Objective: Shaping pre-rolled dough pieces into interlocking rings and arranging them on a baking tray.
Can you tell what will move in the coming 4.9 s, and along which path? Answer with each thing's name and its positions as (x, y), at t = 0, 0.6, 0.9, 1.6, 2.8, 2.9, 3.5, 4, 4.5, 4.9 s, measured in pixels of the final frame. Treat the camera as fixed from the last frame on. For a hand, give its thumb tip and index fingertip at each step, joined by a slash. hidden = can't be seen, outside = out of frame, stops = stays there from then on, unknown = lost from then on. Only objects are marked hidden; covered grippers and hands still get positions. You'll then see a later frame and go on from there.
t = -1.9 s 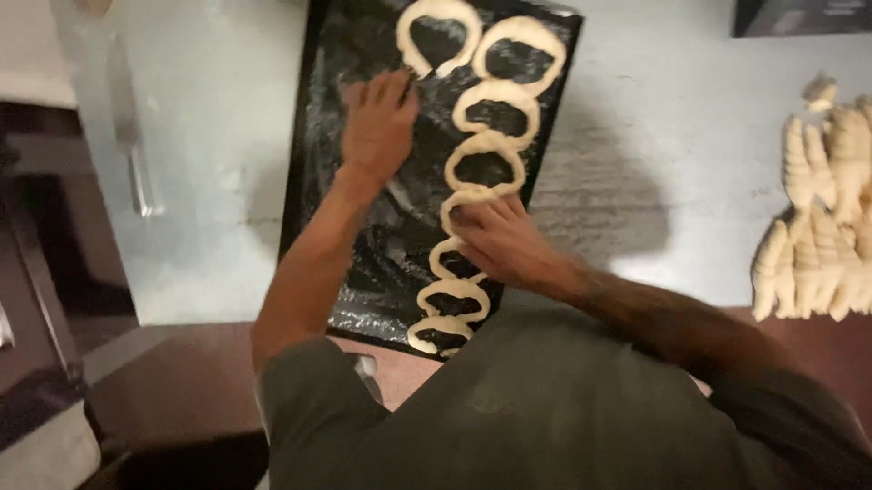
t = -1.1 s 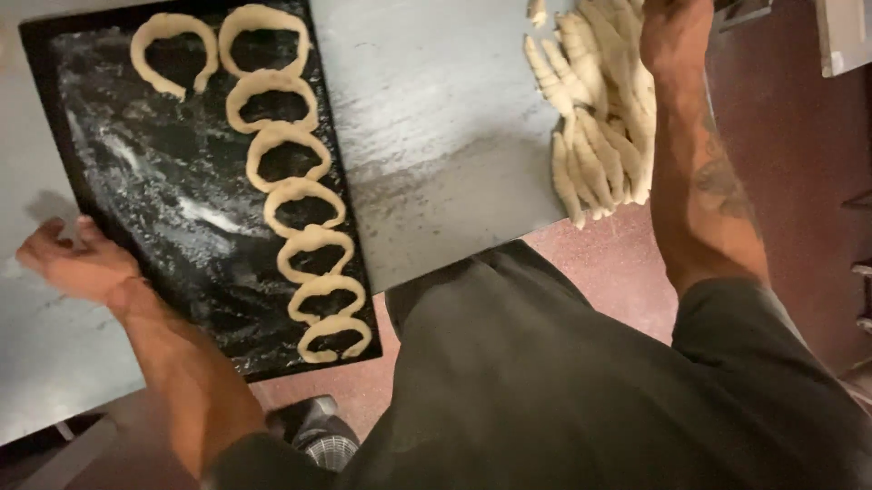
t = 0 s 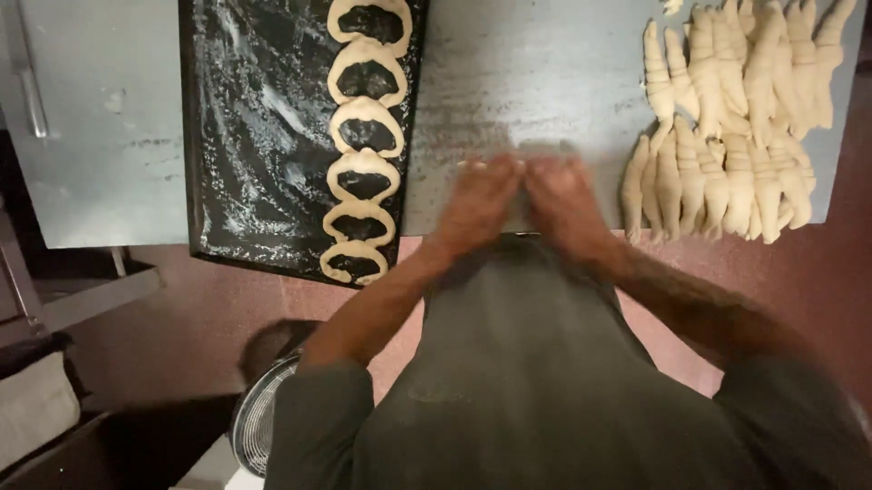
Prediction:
rolled dough piece: (519, 166) (500, 188) (496, 170) (277, 56) outside stops
rolled dough piece: hidden hidden hidden hidden hidden hidden hidden (681, 187) (505, 202) (516, 165)
left hand: (518, 187)/(509, 149) (481, 201)/(471, 153) (451, 170)/(461, 153) (195, 33)/(219, 40) outside outside (268, 41)/outside (455, 259)/(465, 212) (492, 188)/(500, 176) (526, 204)/(511, 133)
right hand: (531, 192)/(525, 162) (523, 229)/(534, 174) (543, 180)/(548, 177) (347, 50)/(348, 52) outside outside (376, 91)/(377, 54) (657, 200)/(676, 183) (524, 190)/(518, 179) (502, 197)/(531, 136)

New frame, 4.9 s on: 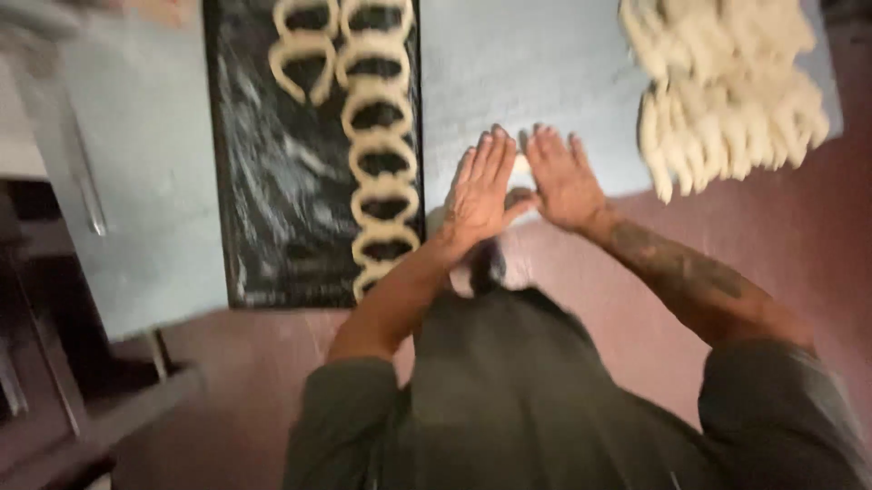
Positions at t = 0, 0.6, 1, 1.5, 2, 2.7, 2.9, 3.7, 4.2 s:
rolled dough piece: (520, 165) (509, 200) (467, 179) (335, 179) (311, 121) stops
rolled dough piece: hidden hidden hidden hidden hidden hidden hidden (633, 138) (513, 190)
left hand: (536, 205)/(509, 144) (497, 241)/(474, 190) (402, 180)/(405, 166) (266, 173)/(277, 170) (299, 162)/(294, 151) (295, 161)/(296, 143) (344, 148)/(326, 103) (489, 215)/(490, 186) (506, 212)/(503, 183)
right hand: (512, 204)/(527, 144) (536, 236)/(540, 179) (525, 172)/(526, 162) (397, 157)/(399, 164) (322, 149)/(326, 154) (324, 217)/(310, 176) (396, 207)/(405, 179) (635, 168)/(635, 151) (526, 218)/(522, 187)

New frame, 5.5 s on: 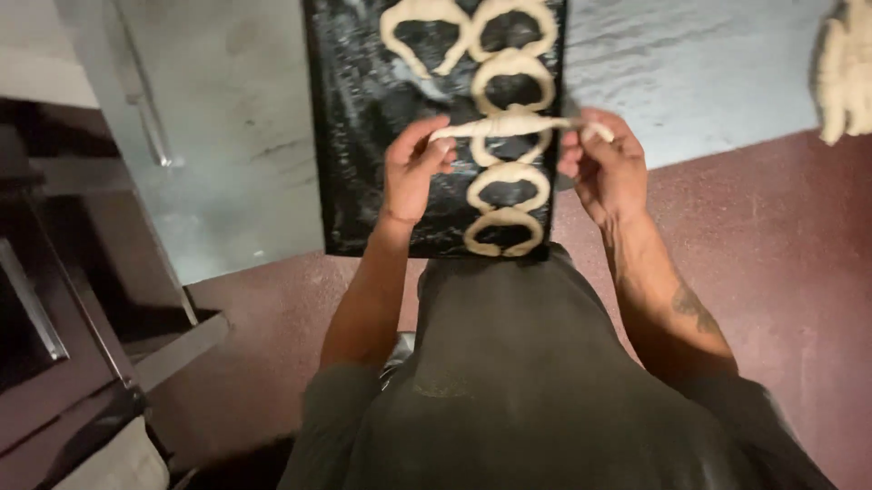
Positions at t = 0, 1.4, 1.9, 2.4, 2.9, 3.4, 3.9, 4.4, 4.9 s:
rolled dough piece: (504, 125) (431, 69) stops
rolled dough piece: hidden hidden hidden (856, 79) (857, 60) (684, 117) (698, 109) (702, 86) (681, 136)
left hand: (446, 141)/(443, 119) (433, 168)/(423, 113) (438, 181)/(427, 126) (474, 144)/(478, 131) (673, 181)/(682, 166) (652, 116)/(679, 98) (672, 133)/(683, 91) (703, 104)/(674, 25) (625, 133)/(641, 109)
right hand: (593, 128)/(588, 118) (451, 137)/(438, 118) (415, 91)/(422, 48) (809, 113)/(840, 80) (819, 94)/(849, 73) (713, 123)/(713, 84) (736, 127)/(738, 81) (729, 110)/(765, 28) (733, 144)/(733, 131)

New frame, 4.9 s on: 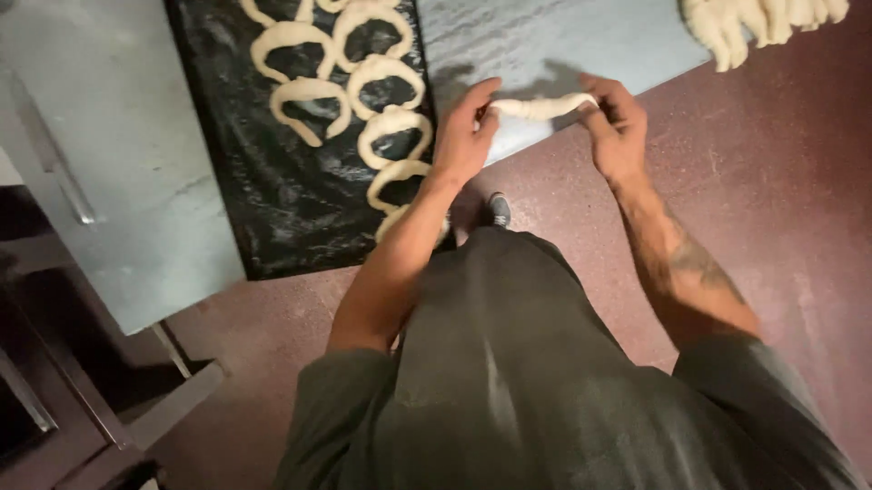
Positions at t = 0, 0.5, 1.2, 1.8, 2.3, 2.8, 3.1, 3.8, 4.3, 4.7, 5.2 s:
rolled dough piece: (542, 108) (372, 197) (328, 134) (310, 142) (321, 144) stops
rolled dough piece: hidden hidden hidden hidden hidden hidden (713, 14) (538, 96) (533, 78) (530, 117) (357, 224)
left hand: (489, 115)/(497, 90) (298, 212)/(299, 197) (321, 189)/(304, 167) (307, 205)/(305, 190) (334, 168)/(302, 128) (309, 177)/(265, 136) (377, 169)/(341, 146) (524, 119)/(517, 68) (536, 89)/(490, 32) (477, 132)/(482, 119) (293, 256)/(301, 238)
right hand: (581, 104)/(576, 93) (423, 181)/(423, 182) (340, 178)/(345, 170) (310, 162)/(309, 157) (299, 85)/(301, 91) (611, 49)/(617, 25) (688, 27)/(696, 22) (565, 97)/(549, 57) (548, 92)/(566, 20) (582, 108)/(582, 96) (416, 228)/(410, 214)

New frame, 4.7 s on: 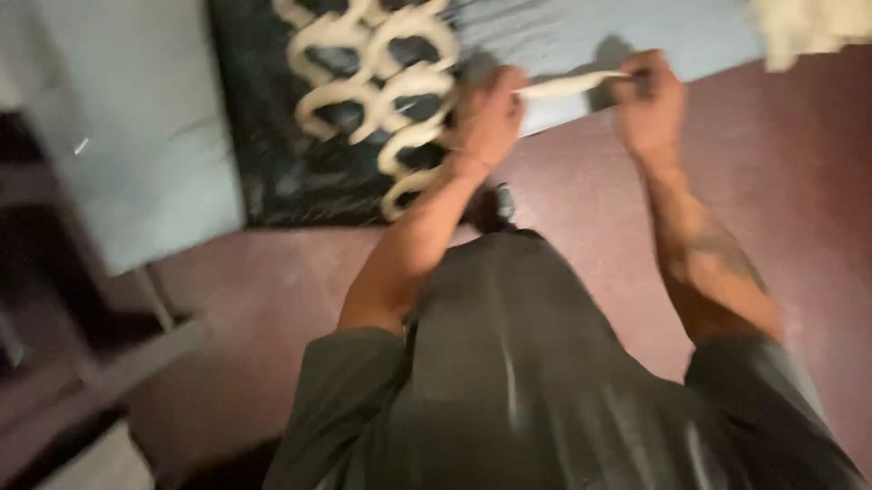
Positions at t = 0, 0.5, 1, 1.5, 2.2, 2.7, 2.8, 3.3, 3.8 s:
rolled dough piece: (565, 86) (367, 172) (331, 134) (349, 133) stops
rolled dough piece: hidden hidden hidden hidden hidden outside outside (690, 39) (615, 39)
left hand: (508, 92)/(516, 78) (296, 195)/(306, 178) (275, 158)/(271, 144) (323, 173)/(323, 176) (307, 89)/(312, 72) (271, 101)/(271, 85) (285, 115)/(297, 107) (582, 90)/(588, 42) (572, 50)/(577, 34)
right hand: (623, 82)/(625, 68) (432, 182)/(426, 167) (391, 148)/(396, 151) (364, 172)/(369, 179) (347, 75)/(344, 69) (674, 8)/outside (740, 19)/outside (698, 36)/(696, 20) (642, 34)/(636, 42)

